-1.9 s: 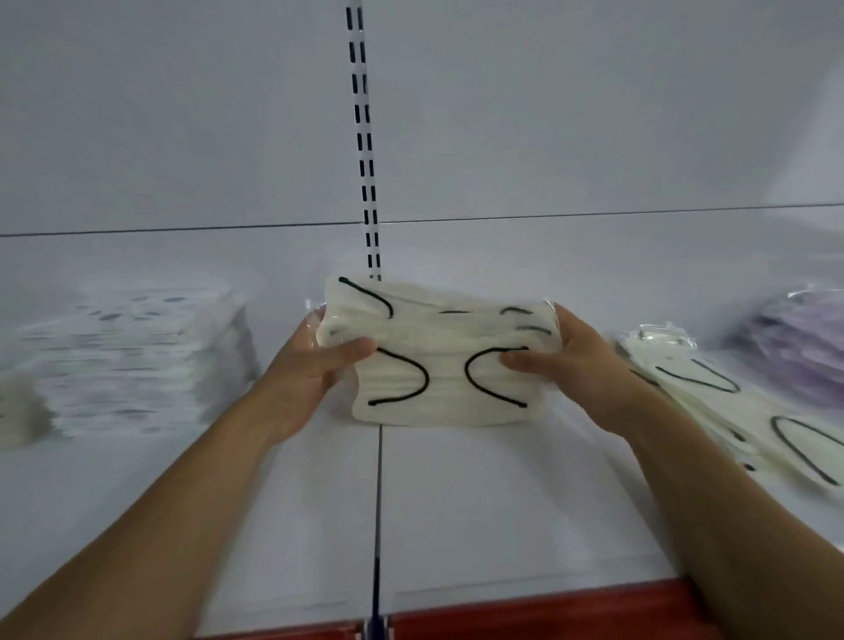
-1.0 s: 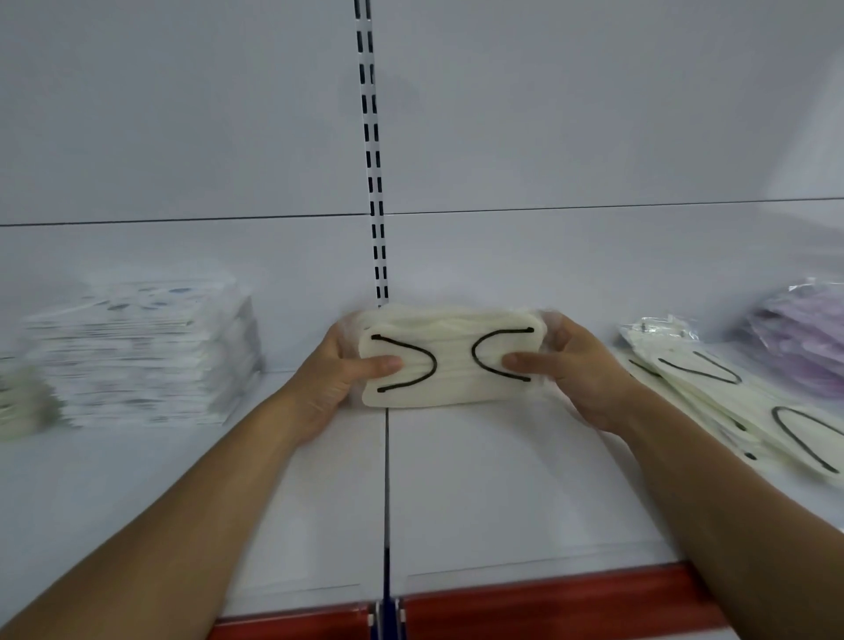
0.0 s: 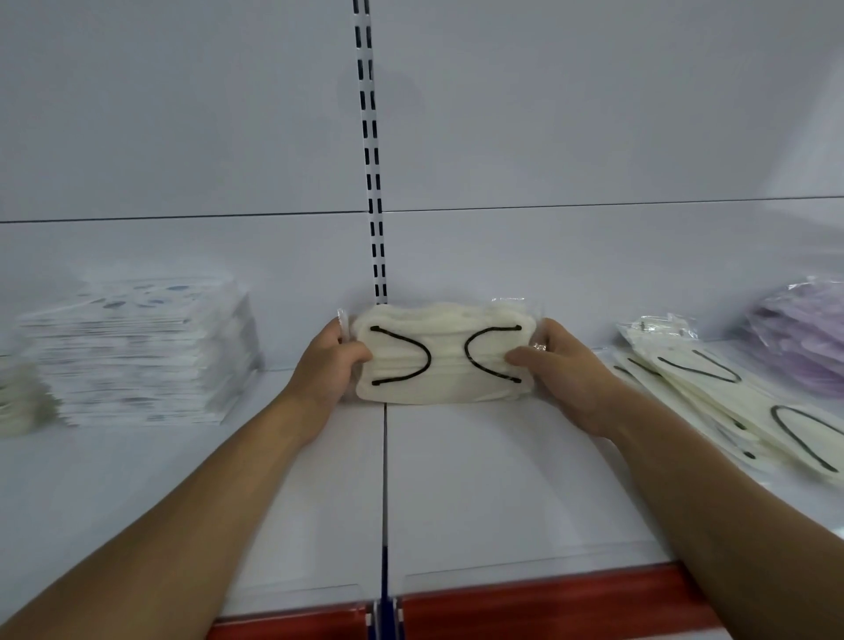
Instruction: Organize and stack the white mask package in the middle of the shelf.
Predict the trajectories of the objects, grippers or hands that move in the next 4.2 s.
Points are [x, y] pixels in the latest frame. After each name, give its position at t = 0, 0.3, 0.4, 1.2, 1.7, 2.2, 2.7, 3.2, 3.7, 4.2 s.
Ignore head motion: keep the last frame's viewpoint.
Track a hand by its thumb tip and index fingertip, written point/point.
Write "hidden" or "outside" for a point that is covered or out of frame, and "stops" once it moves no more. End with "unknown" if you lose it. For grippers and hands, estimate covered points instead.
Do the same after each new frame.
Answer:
white mask packs with black ear loops: [444, 354] [425, 374] [402, 372] [345, 377] stops
white mask packs with black ear loops: [748, 400] [748, 400] [748, 400] [748, 400] [748, 400] [709, 398] [696, 394] [673, 345] [675, 318] [684, 304]
left hand: [372, 358]/[381, 337] [352, 318]/[337, 279] [399, 332]/[385, 302] [379, 410]/[359, 362] [562, 405]/[556, 403] [705, 391]/[708, 406] [739, 385]/[729, 378] [700, 342]/[685, 322] [715, 300]/[695, 292] [711, 306]/[669, 282]
right hand: [501, 356]/[507, 342] [485, 361]/[478, 354] [465, 360]/[457, 353] [433, 361]/[432, 364] [599, 327]/[589, 310] [774, 388]/[771, 386] [764, 383]/[757, 370] [749, 372]/[769, 324] [732, 352]/[725, 328] [734, 359]/[755, 320]

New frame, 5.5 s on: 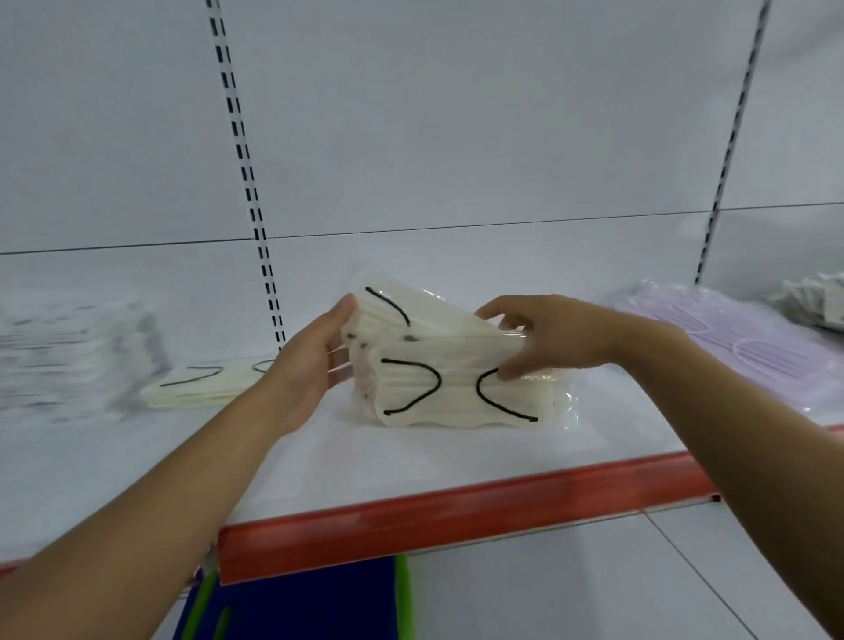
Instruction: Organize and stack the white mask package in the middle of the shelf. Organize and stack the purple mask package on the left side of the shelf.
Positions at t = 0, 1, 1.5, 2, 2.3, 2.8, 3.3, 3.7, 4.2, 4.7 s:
white mask packs with black ear loops: [451, 369] [433, 372] [431, 381] [408, 346] [307, 322] [248, 357] [242, 369] [241, 369] [231, 364] [231, 364]
left hand: [357, 300]/[379, 316] [396, 387]/[389, 358] [387, 380]/[365, 339] [344, 340]/[339, 316] [248, 306]/[226, 269] [255, 386]/[252, 337] [256, 400]/[254, 342] [246, 369]/[252, 354] [561, 372]/[553, 367] [696, 343]/[638, 325]
right hand: [496, 374]/[470, 324] [506, 396]/[538, 314] [481, 391]/[500, 317] [465, 343]/[462, 327] [362, 319]/[362, 312] [276, 328]/[302, 331] [295, 349]/[311, 347] [344, 333]/[354, 331] [600, 307]/[597, 293] [733, 336]/[752, 317]

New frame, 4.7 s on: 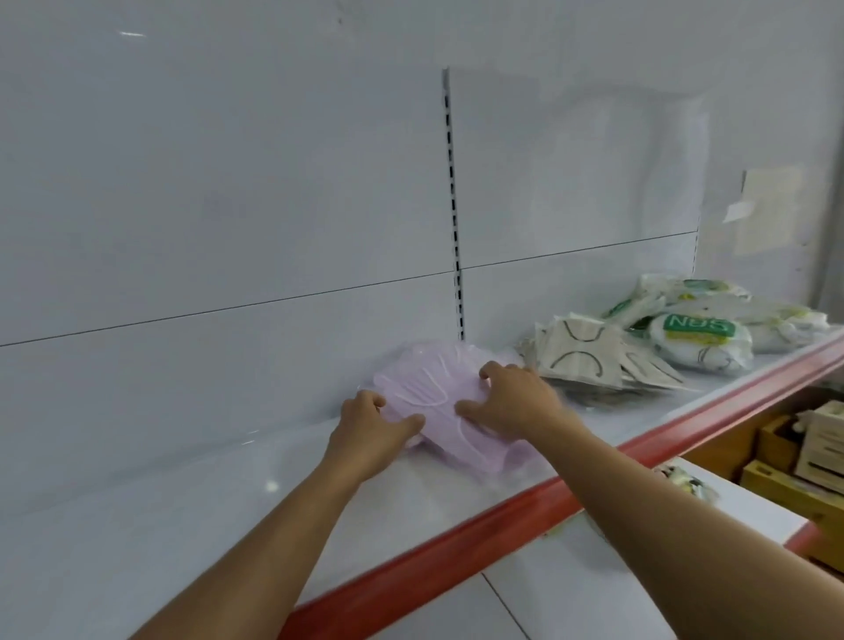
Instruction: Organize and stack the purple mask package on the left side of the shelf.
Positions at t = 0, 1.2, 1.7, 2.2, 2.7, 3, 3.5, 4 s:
purple mask packs: [446, 402] [277, 378] [73, 482] [126, 431] [133, 451] [141, 459] [135, 470] [139, 466]
left hand: [423, 416]/[383, 400] [204, 416]/[190, 365] outside [54, 474]/[53, 452] [32, 469]/outside [38, 490]/[24, 448] [39, 501]/[27, 485] [37, 504]/[29, 461]
right hand: [458, 402]/[483, 375] [305, 373]/[308, 366] [101, 484]/[101, 445] [181, 427]/[195, 400] [173, 456]/[190, 429] [179, 467]/[205, 418] [156, 454]/[206, 409] [172, 465]/[204, 428]

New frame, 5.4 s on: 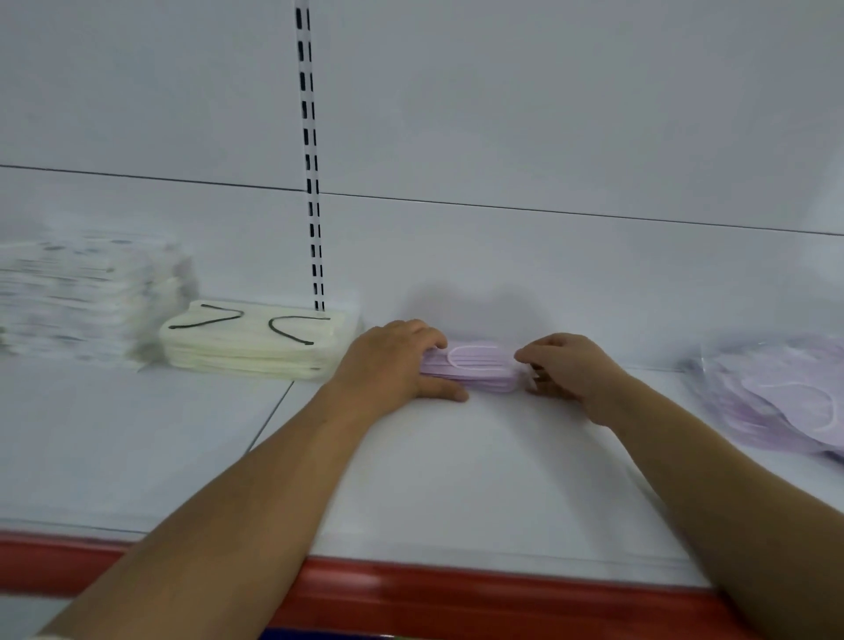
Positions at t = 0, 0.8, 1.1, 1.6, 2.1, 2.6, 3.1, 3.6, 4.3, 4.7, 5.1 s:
purple mask packs: [442, 366] [382, 355] stops
purple mask packs: [798, 396] [798, 396] [798, 396] [805, 402] [803, 397] [782, 387] [749, 390] [609, 355] [544, 334] [545, 348] [561, 382]
left hand: [467, 392]/[445, 344] [688, 420]/[673, 404] [822, 414]/[763, 365] [835, 438]/[726, 346] [803, 402]/[788, 356] [773, 377]/[751, 346] [743, 378]/[722, 348] [572, 337]/[575, 328] [502, 329]/[493, 297] [515, 286]/[488, 295] [559, 351]/[521, 210]
right hand: [514, 357]/[519, 358] [732, 347]/[725, 334] outside outside/[835, 400] outside/[831, 399] outside outside outside [657, 347]/[626, 312] [595, 360]/[583, 333] [601, 395]/[602, 367]

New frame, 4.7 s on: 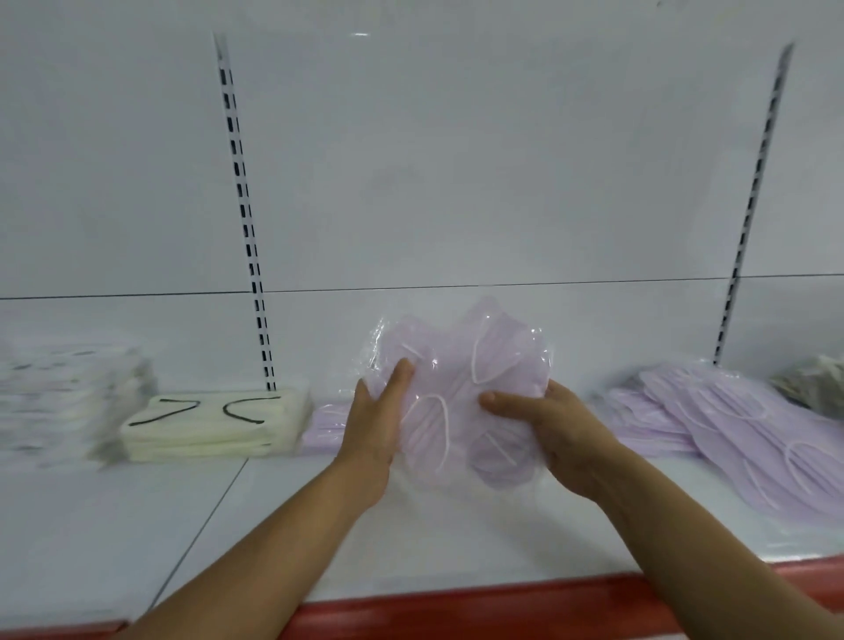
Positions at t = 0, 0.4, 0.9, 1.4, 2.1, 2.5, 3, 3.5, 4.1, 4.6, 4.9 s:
purple mask packs: [459, 399] [467, 429] [436, 436] [433, 454] [446, 442] [461, 456] [473, 450] [464, 429] [459, 429] [468, 443] [467, 441]
left hand: [415, 353]/[406, 360] [449, 400]/[406, 299] [347, 346]/[329, 343] [339, 427]/[332, 425] [369, 454]/[344, 365] [410, 471]/[421, 450] [421, 469]/[436, 451] [412, 463]/[426, 464] [415, 446]/[409, 418] [415, 465]/[397, 411] [404, 470]/[399, 425]
right hand: [483, 403]/[479, 382] [488, 431]/[487, 408] [487, 458]/[479, 427] [479, 446]/[472, 420] [506, 454]/[494, 422] [516, 452]/[506, 429] [559, 361]/[564, 367] [553, 408]/[537, 387] [546, 438]/[558, 375] [537, 462]/[533, 398] [522, 472]/[529, 397]

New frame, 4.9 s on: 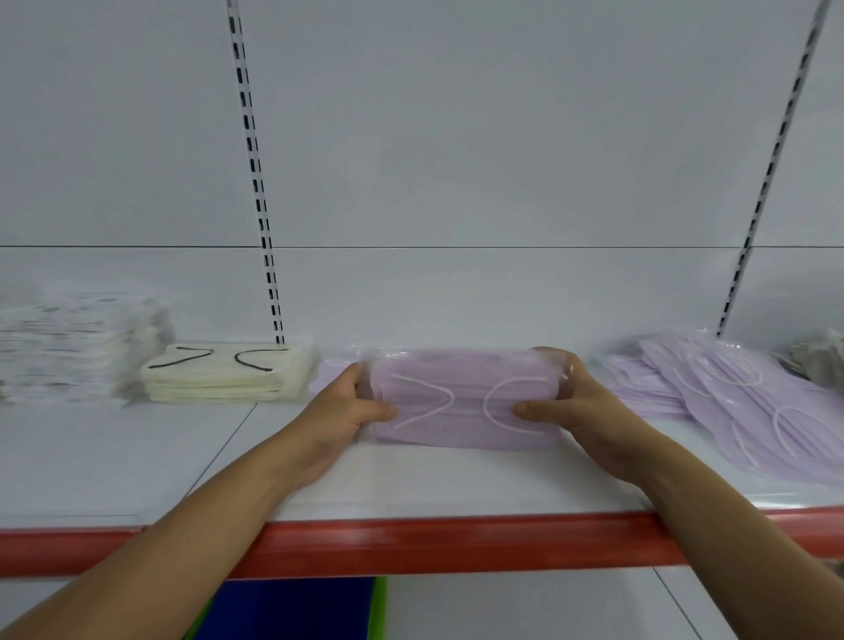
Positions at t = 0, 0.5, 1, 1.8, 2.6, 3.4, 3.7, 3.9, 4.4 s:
purple mask packs: [464, 399] [462, 403] [427, 339] [405, 373] [408, 379] [361, 373] stops
purple mask packs: [754, 400] [754, 400] [754, 400] [754, 400] [754, 400] [754, 400] [685, 416] [671, 416] [652, 398]
left hand: [400, 415]/[397, 376] [392, 416]/[384, 390] [395, 327]/[383, 294] [401, 396]/[392, 351] [405, 380]/[393, 356] [682, 404]/[666, 400] [741, 393]/[712, 395] [743, 391]/[700, 373] [735, 377]/[727, 357]
right hand: [511, 420]/[524, 354] [516, 403]/[509, 381] [461, 334]/[462, 327] [435, 356]/[447, 348] [463, 347]/[476, 346] [761, 363]/[767, 350] [780, 388]/[775, 385] [777, 385]/[774, 374] [767, 383]/[766, 356]

